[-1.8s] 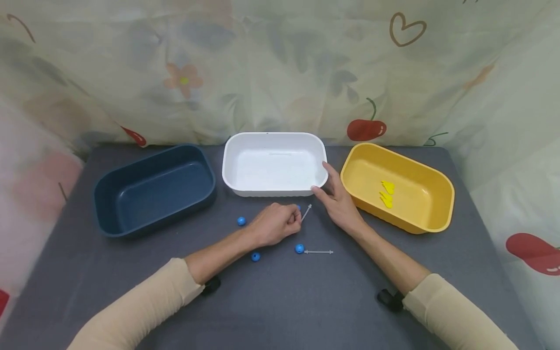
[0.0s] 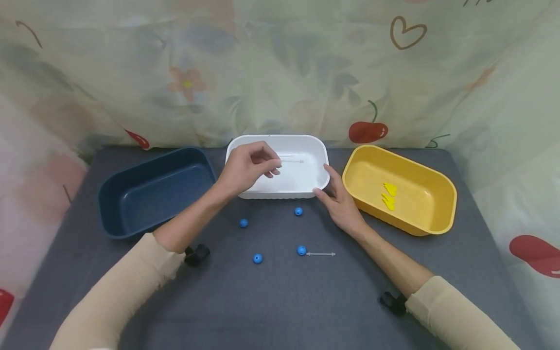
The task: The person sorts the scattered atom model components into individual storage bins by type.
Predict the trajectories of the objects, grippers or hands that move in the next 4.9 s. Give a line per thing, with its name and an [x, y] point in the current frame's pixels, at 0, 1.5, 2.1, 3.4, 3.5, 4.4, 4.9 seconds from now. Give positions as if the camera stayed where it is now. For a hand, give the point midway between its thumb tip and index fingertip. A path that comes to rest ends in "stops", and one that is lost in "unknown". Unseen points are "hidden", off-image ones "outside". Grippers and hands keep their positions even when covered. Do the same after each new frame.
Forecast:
left hand: [280, 165] [272, 162] [270, 162] [299, 183] [301, 193] [308, 245] [309, 252]

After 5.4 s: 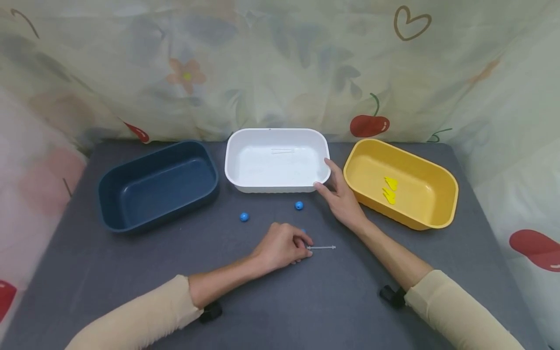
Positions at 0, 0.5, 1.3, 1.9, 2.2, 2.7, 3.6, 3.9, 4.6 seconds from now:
thin white bond stick: [321, 247] [321, 248] [319, 247] [306, 214] [292, 180] [283, 160] [285, 159] [288, 164] [285, 169]
left hand: [311, 247] [310, 245] [307, 241] [293, 210] [279, 183] [273, 162] stops

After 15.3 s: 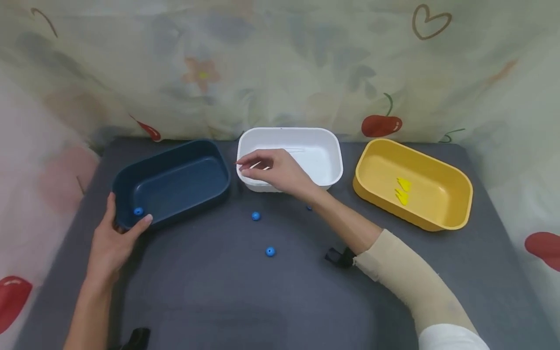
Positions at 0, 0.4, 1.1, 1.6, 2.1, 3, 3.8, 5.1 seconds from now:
blue atom ball: [310, 207] [310, 207] [310, 207] [310, 207] [312, 206] [313, 210] [295, 214] [205, 176]
right hand: [242, 169] [269, 178] [300, 199] [311, 202] [309, 202] [307, 208] [292, 213] [204, 178]

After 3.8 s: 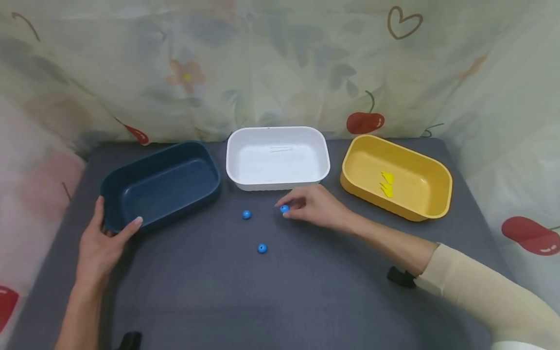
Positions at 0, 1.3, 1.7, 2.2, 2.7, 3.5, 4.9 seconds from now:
blue atom ball: [284, 209] [195, 175] [174, 168] [157, 173] [150, 177] [161, 187] [152, 189]
right hand: [282, 209] [194, 177] [173, 173] [154, 176] [149, 180] [161, 191] [149, 184]

